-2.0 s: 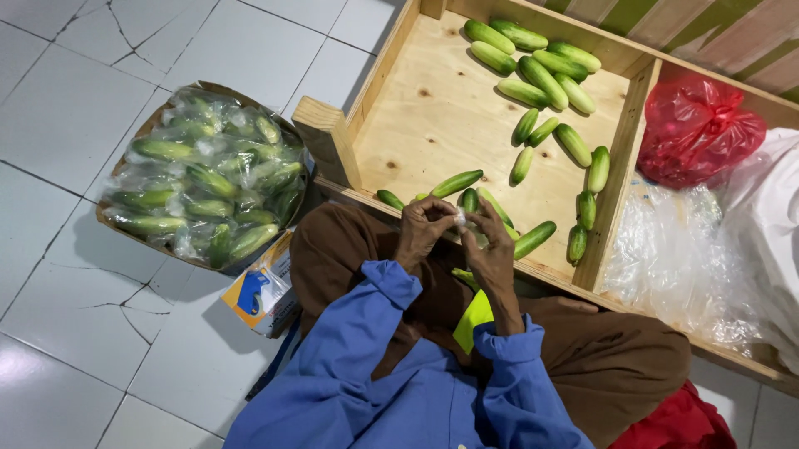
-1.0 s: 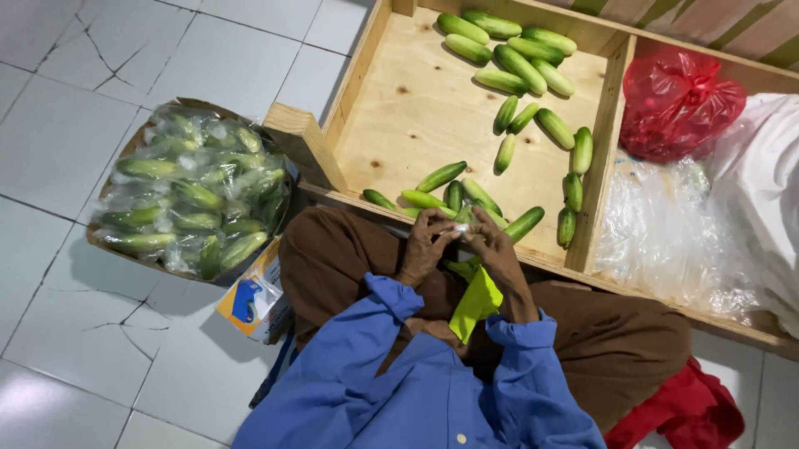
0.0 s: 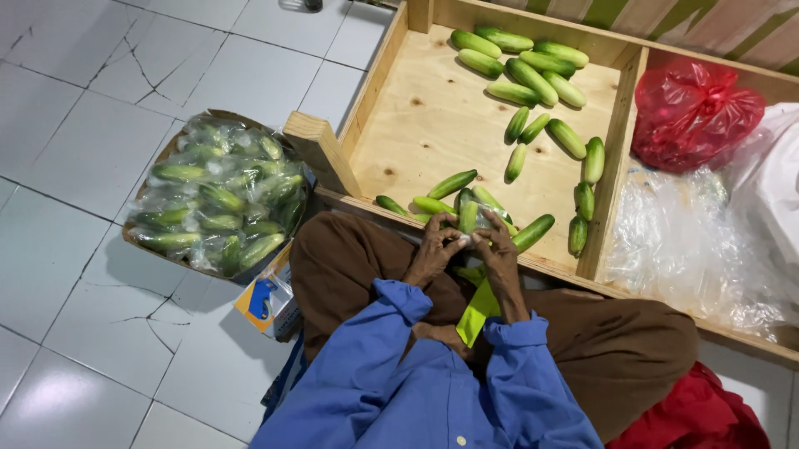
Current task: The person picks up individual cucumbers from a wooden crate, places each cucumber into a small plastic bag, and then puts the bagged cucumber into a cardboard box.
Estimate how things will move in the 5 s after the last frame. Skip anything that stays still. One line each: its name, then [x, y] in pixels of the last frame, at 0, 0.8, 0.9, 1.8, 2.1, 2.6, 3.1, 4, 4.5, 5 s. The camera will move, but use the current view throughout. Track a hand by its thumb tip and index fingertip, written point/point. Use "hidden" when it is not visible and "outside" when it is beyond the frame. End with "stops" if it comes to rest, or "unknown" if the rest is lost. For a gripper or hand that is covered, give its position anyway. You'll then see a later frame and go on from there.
cucumber wrapped in clear plastic: [468, 217] [469, 217] [469, 217] [471, 223] [452, 219] [468, 234] [448, 230] [222, 252] [199, 248] [198, 256]
left hand: [467, 241]/[464, 240] [468, 242]/[468, 230] [468, 245]/[470, 236] [451, 229]/[450, 230] [421, 218]/[423, 219] [430, 224]/[431, 223] [411, 223]/[417, 217] [198, 266]/[202, 270] [169, 246]/[177, 251] [170, 250]/[171, 255]
right hand: [470, 236]/[470, 236] [477, 230]/[477, 242] [477, 229]/[476, 244] [483, 233]/[498, 211] [479, 239]/[513, 212] [475, 241]/[483, 222] [467, 233]/[471, 229] [248, 251]/[255, 225] [230, 250]/[231, 236] [229, 263]/[224, 251]

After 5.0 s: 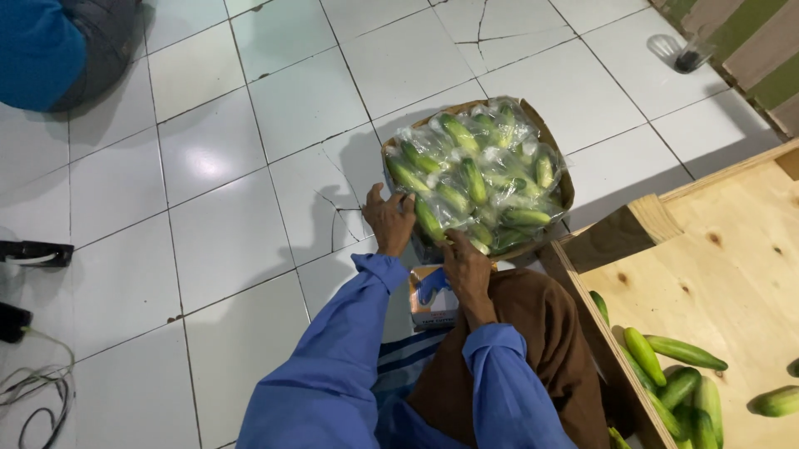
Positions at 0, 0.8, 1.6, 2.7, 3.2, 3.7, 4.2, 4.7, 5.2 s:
pale-tipped green cucumber: [709, 409] [709, 409] [709, 409] [709, 409] [705, 411] [756, 435] [699, 414] [661, 379] [683, 424]
neon yellow cloth: [618, 439] [618, 439] [618, 439] [618, 439] [618, 439] [618, 439] outside outside outside
left hand: [410, 197]/[404, 198] [416, 208]/[411, 199] [524, 275]/[538, 267] [677, 408]/[689, 408] [704, 421]/[713, 417] [741, 426]/[711, 412] [723, 413]/[717, 383] [669, 356]/[679, 362] [706, 403]/[721, 397]
right hand: [442, 246]/[447, 234] [432, 252]/[433, 236] [542, 285]/[551, 267] outside [705, 425]/[705, 433] [738, 441]/[755, 447] outside outside outside

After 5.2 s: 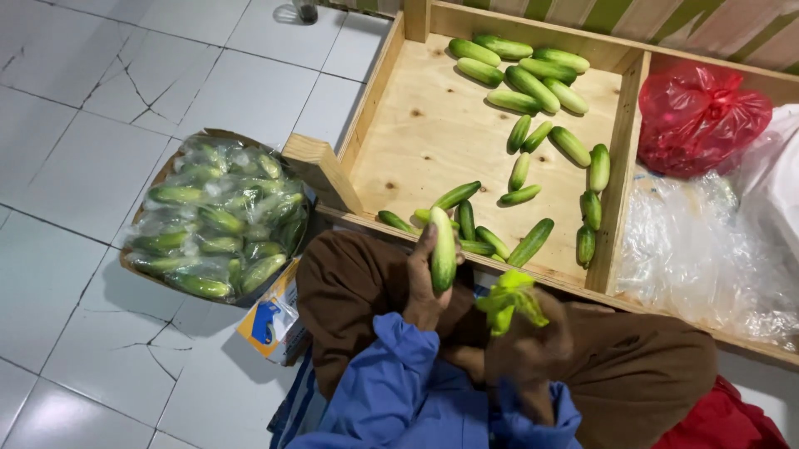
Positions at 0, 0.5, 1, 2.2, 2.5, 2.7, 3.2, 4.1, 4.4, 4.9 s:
pale-tipped green cucumber: [442, 251] [494, 287] [501, 304] [522, 297] [515, 276] [495, 269] [475, 233] [633, 243] [639, 244] [644, 244]
neon yellow cloth: [509, 301] [514, 294] [520, 302] [536, 296] [520, 327] [505, 339] [507, 332] [528, 284] stops
left hand: [435, 228]/[447, 215] [489, 266]/[497, 247] [497, 263]/[512, 247] [524, 275]/[539, 261] [524, 275]/[519, 247] [501, 265]/[506, 259] [465, 211]/[477, 219] [656, 227]/[639, 238] [662, 230]/[646, 242] [665, 230]/[651, 242]
right hand: [506, 369]/[518, 362] [512, 294]/[517, 270] [529, 281]/[526, 262] [515, 341]/[545, 324] [539, 277]/[520, 271] [513, 283]/[502, 291] [499, 290]/[502, 282] [665, 243]/[665, 240] [667, 246]/[671, 246] [669, 256]/[672, 253]

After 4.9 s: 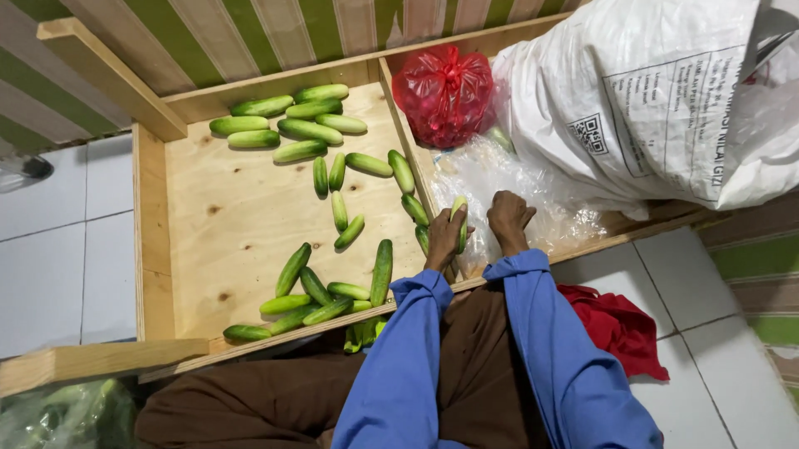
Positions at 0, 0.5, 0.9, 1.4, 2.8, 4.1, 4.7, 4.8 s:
pale-tipped green cucumber: [459, 223] [459, 224] [456, 226] [434, 246] [361, 290] [375, 265] stops
small clear plastic bag: hidden [491, 174] [491, 172] [454, 242] [343, 257] [304, 274] [297, 281] [294, 280]
left hand: [465, 204]/[466, 215] [464, 204]/[464, 215] [461, 207]/[454, 201] [444, 220]/[443, 206] [337, 263]/[342, 253] [308, 270]/[300, 266] [299, 264]/[290, 267] [297, 264]/[290, 269]
right hand: [494, 210]/[496, 206] [499, 190]/[499, 190] [505, 185]/[501, 178] [466, 219]/[474, 221] [368, 302]/[349, 295] [380, 278]/[384, 254] stops

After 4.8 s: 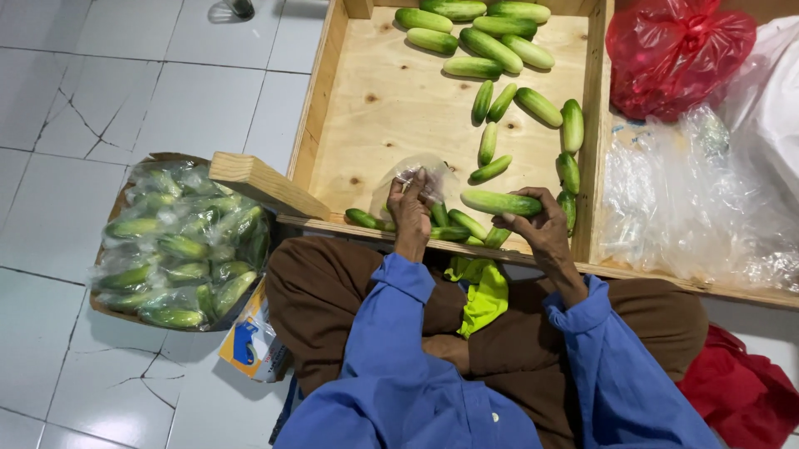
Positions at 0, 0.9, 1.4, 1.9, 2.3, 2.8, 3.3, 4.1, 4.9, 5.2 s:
pale-tipped green cucumber: [502, 202] [482, 206] [479, 209] [480, 209] [489, 212] [480, 212] [486, 214] [485, 215] hidden hidden
small clear plastic bag: [413, 185] [483, 190] [483, 187] [485, 201] [499, 202] [494, 200] [500, 201] stops
left hand: [422, 171]/[413, 173] [481, 195]/[479, 201] [486, 199]/[484, 205] [487, 214]/[462, 196] [484, 190]/[482, 192] [496, 199]/[487, 170] [493, 186]/[497, 183] [485, 191]/[497, 190] [486, 195]/[499, 198] [485, 194]/[490, 196]
right hand: [504, 214]/[515, 195] [490, 225]/[494, 201] [488, 226]/[505, 199] [504, 223]/[503, 216] [540, 273]/[566, 243] [519, 194]/[515, 191] [530, 194]/[521, 197] [605, 292]/[614, 270] [526, 216]/[504, 198] [550, 248]/[561, 235]

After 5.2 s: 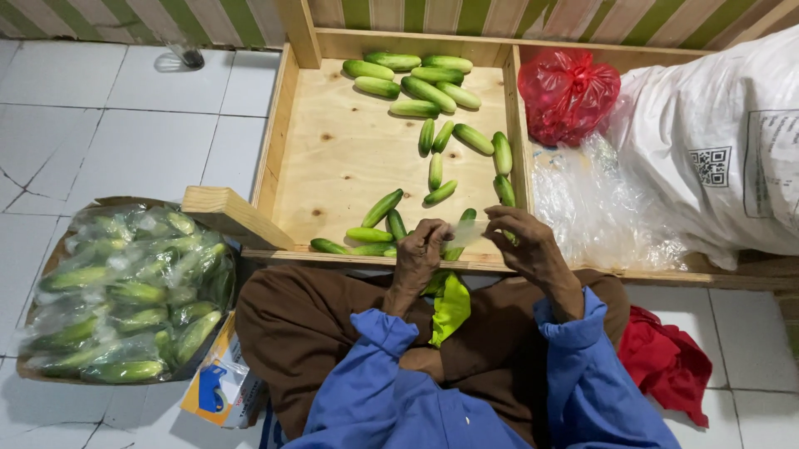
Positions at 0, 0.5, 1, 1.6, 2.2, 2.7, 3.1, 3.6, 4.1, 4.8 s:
pale-tipped green cucumber: hidden hidden hidden [452, 252] [454, 257] [450, 257] [456, 258] [437, 271] [429, 287] [440, 282]
small clear plastic bag: [463, 236] [465, 236] [468, 228] [463, 238] [463, 248] [460, 248] [459, 248] [444, 262] [434, 278] [446, 270]
left hand: [448, 227]/[452, 229] [447, 229]/[451, 231] [449, 228]/[456, 227] [463, 217]/[453, 219] [475, 229]/[470, 225] [454, 238]/[454, 230] [468, 224]/[465, 216] [468, 239]/[461, 231] [462, 245]/[466, 237] [462, 233]/[465, 230]
right hand: [505, 271]/[513, 258] [515, 291]/[521, 269] [497, 264]/[505, 233] [486, 254]/[494, 246] [470, 238]/[473, 203] [472, 231]/[479, 221] [468, 236]/[471, 221] [456, 248]/[467, 217] [462, 245]/[464, 230] [469, 238]/[469, 219]

